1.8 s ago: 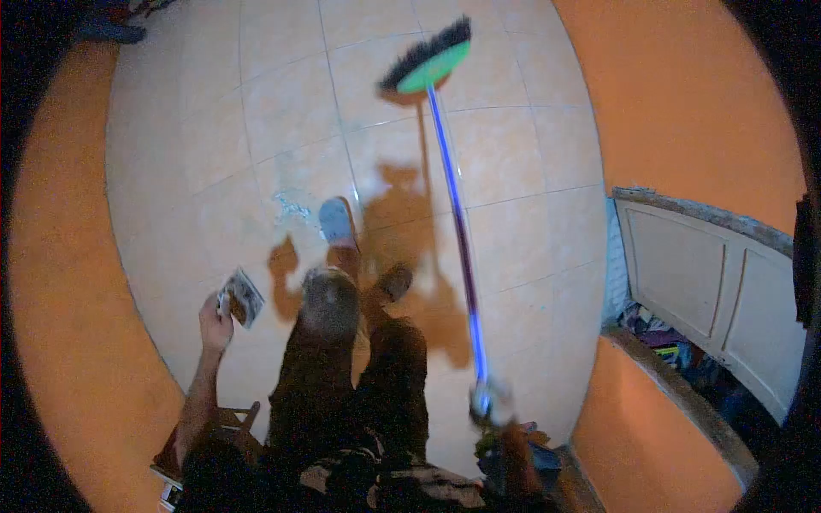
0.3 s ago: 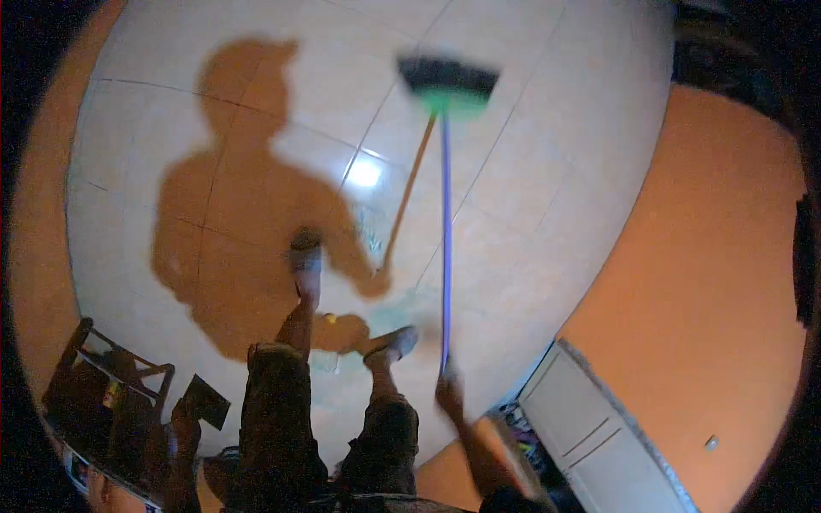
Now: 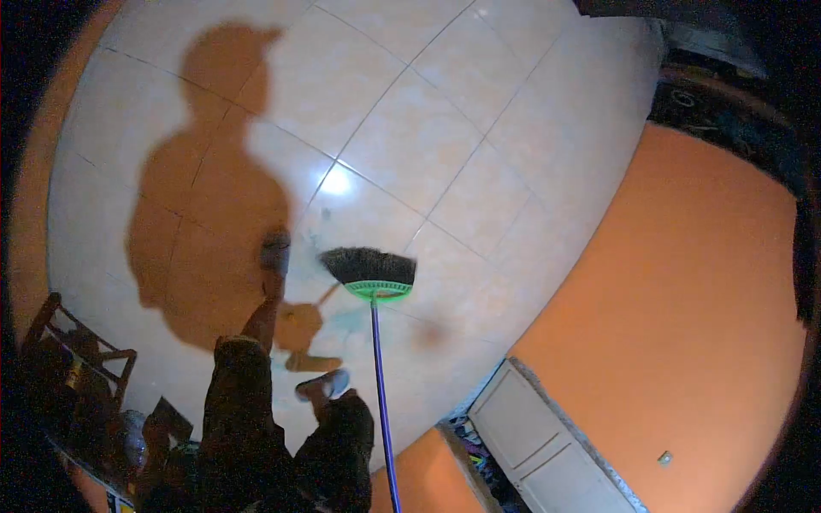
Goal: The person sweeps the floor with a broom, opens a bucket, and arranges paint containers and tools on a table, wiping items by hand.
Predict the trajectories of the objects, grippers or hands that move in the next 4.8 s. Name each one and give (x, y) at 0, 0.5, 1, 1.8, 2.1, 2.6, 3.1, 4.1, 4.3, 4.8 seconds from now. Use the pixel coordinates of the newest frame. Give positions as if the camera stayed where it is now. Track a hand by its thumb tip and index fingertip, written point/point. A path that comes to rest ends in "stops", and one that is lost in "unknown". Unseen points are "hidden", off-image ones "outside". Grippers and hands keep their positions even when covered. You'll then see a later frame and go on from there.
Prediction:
green broom with purple handle: (378, 353) (437, 84) (329, 338) (242, 343) (293, 417) (188, 426) (293, 460) (241, 464) (249, 485) (167, 450)
flat rectangular metal scraper: (171, 421) (200, 348) (179, 392) (161, 440) (157, 430) (165, 454) (182, 483) (156, 470) (154, 464) (151, 470)
left hand: (160, 408)/(159, 400) (182, 369)/(181, 357) (192, 423)/(185, 414) (156, 452)/(148, 444) (148, 438)/(144, 430) (157, 461)/(156, 452) (176, 493)/(175, 483) (148, 473)/(146, 462) (146, 468)/(143, 457) (142, 477)/(139, 468)
right hand: (406, 448)/(406, 444) (431, 166)/(428, 154) (376, 447)/(379, 439) (286, 422)/(288, 406) outside/(338, 503) (258, 482)/(256, 470) outside/(341, 511) outside outside (217, 487)/(215, 478)

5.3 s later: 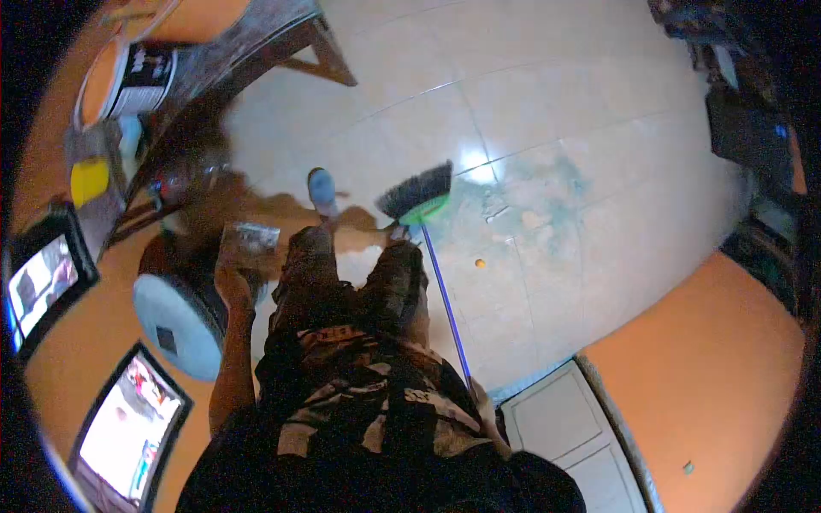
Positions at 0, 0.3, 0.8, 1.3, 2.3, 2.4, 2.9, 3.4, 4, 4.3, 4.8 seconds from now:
green broom with purple handle: (439, 276) (404, 258) (299, 237) (261, 293) (272, 337) (279, 340) (322, 410) (257, 365) (255, 371) (300, 385) (316, 484)
flat rectangular metal scraper: (250, 248) (263, 282) (221, 332) (228, 360) (221, 406) (221, 407) (193, 396) (171, 395) (176, 402) (171, 423) (191, 475)
left hand: (228, 260)/(233, 251) (241, 292)/(245, 283) (209, 347)/(214, 340) (222, 370)/(223, 366) (210, 415)/(215, 405) (209, 416)/(214, 406) (177, 406)/(177, 393) (158, 410)/(163, 400) (161, 409)/(164, 396) (156, 430)/(158, 416) (169, 477)/(170, 461)
right hand: (472, 388)/(471, 377) (477, 373)/(473, 359) (371, 328)/(366, 313) (327, 374)/(328, 362) (340, 392)/(339, 380) (334, 388)/(334, 377) (345, 480)/(346, 473) (305, 436)/(307, 426) (301, 452)/(303, 442) (320, 445)/(325, 433) outside

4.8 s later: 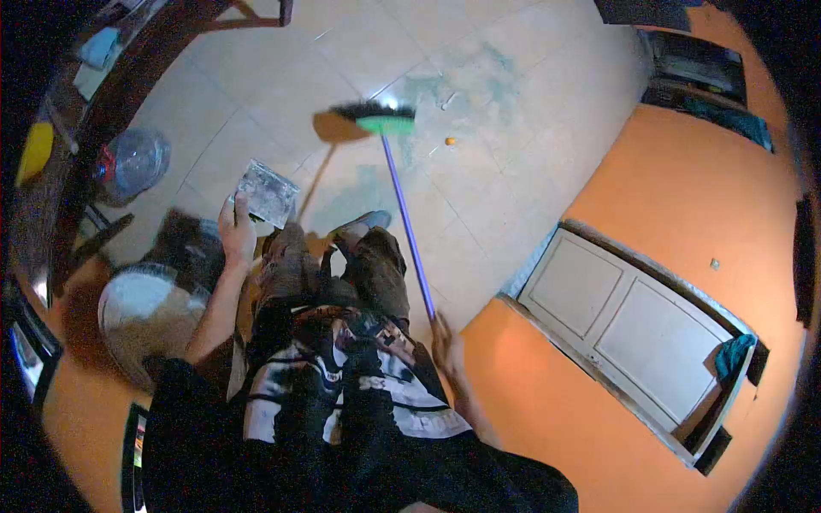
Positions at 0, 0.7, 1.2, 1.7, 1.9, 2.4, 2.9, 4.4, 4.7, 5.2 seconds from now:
green broom with purple handle: (402, 205) (452, 174) (493, 45) (484, 122) (537, 130) (584, 106) (544, 156) (569, 181) (509, 213) (519, 193)
flat rectangular metal scraper: (267, 194) (307, 198) (364, 113) (356, 61) (406, 52) (486, 34) (438, 46) (474, 37) (488, 43) (492, 48)
putty knife with dark handle: hidden hidden hidden hidden hidden hidden (428, 47) (467, 38) (479, 42) (482, 45)
left hand: (239, 190)/(241, 192) (292, 203)/(281, 199) (343, 109)/(335, 117) (339, 51)/(334, 65) (393, 41)/(386, 54) (491, 18)/(476, 26) (435, 31)/(425, 41) (480, 22)/(464, 27) (493, 27)/(479, 31) (491, 29)/(484, 39)
right hand: (437, 321)/(439, 307) (492, 258)/(488, 249) (513, 109)/(512, 101) (527, 200)/(525, 196) (583, 216)/(580, 216) (590, 139)/(589, 143) (558, 222)/(556, 221) (559, 216)/(559, 215) (489, 257)/(486, 258) (501, 244)/(497, 243)

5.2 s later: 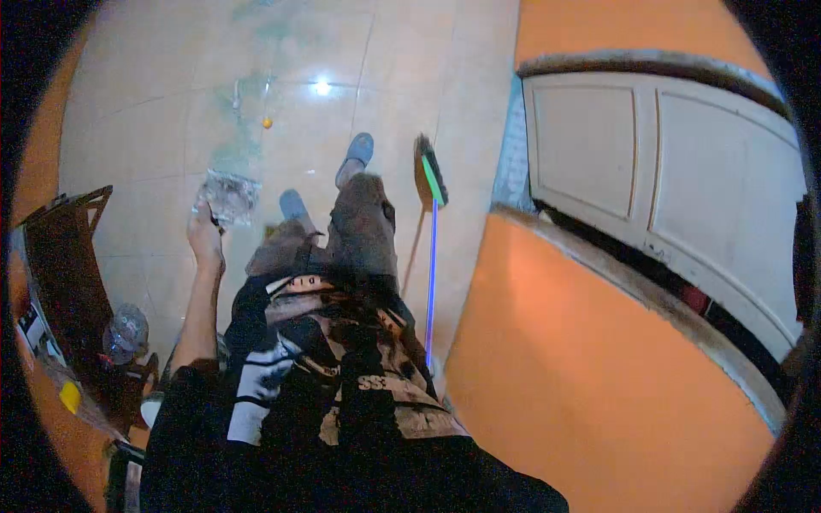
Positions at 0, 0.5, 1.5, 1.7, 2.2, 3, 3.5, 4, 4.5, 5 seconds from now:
green broom with purple handle: (434, 250) outside (307, 163) (311, 154) outside (352, 66) (384, 9) (357, 153) (411, 85) (388, 197)
flat rectangular metal scraper: (230, 198) (235, 227) (273, 289) (267, 289) (295, 320) (249, 199) (261, 228) (260, 242) (267, 249) (282, 232)
putty knife with dark handle: (217, 223) (239, 254) hidden hidden hidden (248, 223) (265, 244) (266, 256) (267, 266) hidden
left hand: (202, 199)/(215, 204) (215, 241)/(220, 241) (268, 307)/(263, 305) (261, 310)/(256, 309) (296, 338)/(290, 341) (228, 209)/(239, 214) (245, 237)/(250, 241) (250, 257)/(258, 246) (253, 254)/(258, 258) (267, 237)/(273, 242)
right hand: (424, 349)/(427, 340) (439, 48)/(440, 43) (383, 184)/(383, 177) (412, 183)/(408, 171) (368, 11)/(372, 12) (444, 116)/(443, 104) (409, 34)/(411, 35) (416, 186)/(417, 177) (448, 137)/(450, 133) (432, 255)/(432, 244)

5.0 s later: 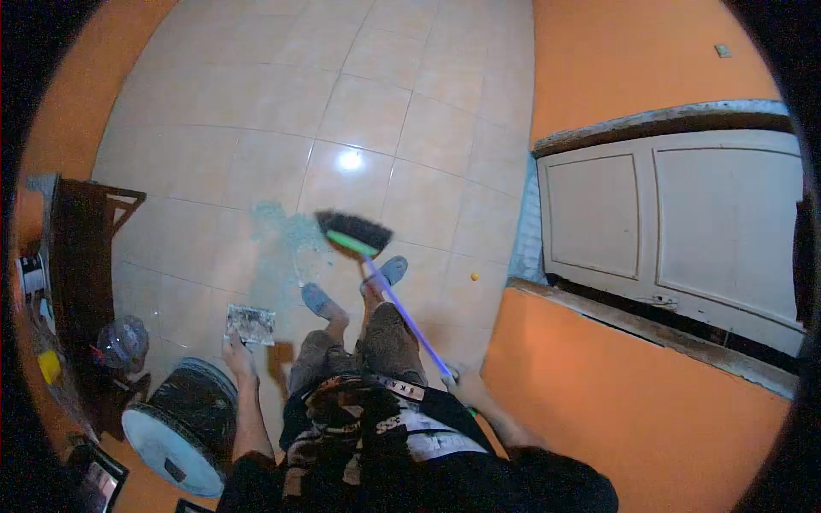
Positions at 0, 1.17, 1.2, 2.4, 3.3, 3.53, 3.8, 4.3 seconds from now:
green broom with purple handle: (391, 295) (270, 272) (266, 268) (386, 234) (440, 261) (350, 262) (332, 295) (441, 402)
flat rectangular metal scraper: (250, 324) (272, 388) (272, 391) (257, 369) (254, 369) (213, 338) (205, 324) (257, 414)
left hand: (230, 330)/(239, 335) (260, 403)/(266, 396) (261, 403)/(266, 395) (241, 387)/(243, 382) (237, 380)/(236, 373) (201, 353)/(202, 348) (189, 337)/(184, 331) (249, 422)/(240, 416)
right hand: (446, 374)/(445, 359) (380, 303)/(364, 288) (383, 300)/(366, 285) (445, 287)/(438, 276) (499, 341)/(490, 329) (404, 289)/(402, 284) (382, 343)/(384, 339) (447, 451)/(448, 448)

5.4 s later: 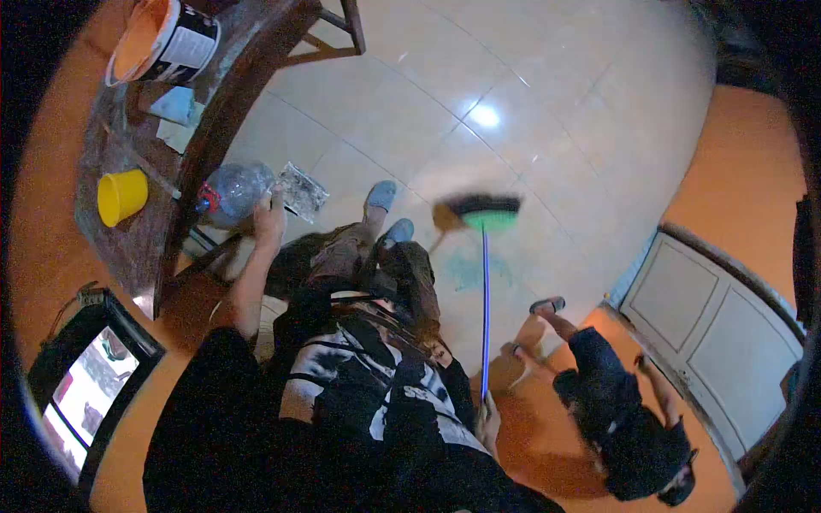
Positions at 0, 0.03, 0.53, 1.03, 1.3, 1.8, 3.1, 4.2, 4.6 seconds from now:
green broom with purple handle: (486, 289) (484, 274) (455, 369) (499, 403) (535, 369) (385, 418) (385, 418) (385, 418) hidden
flat rectangular metal scraper: (300, 192) (301, 195) (300, 180) (312, 174) (338, 162) (299, 158) outside outside outside
putty knife with dark handle: hidden hidden hidden hidden hidden hidden outside outside (130, 3)
left hand: (280, 189)/(275, 198) (281, 190)/(277, 199) (278, 175)/(271, 179) (299, 163)/(293, 168) (324, 159)/(309, 161) (277, 141)/(277, 143) outside unknown
right hand: (479, 390)/(481, 380) (479, 384)/(482, 374) (454, 434)/(453, 431) (479, 416)/(473, 418) (550, 315)/(541, 318) (455, 211)/(440, 211) outside outside outside

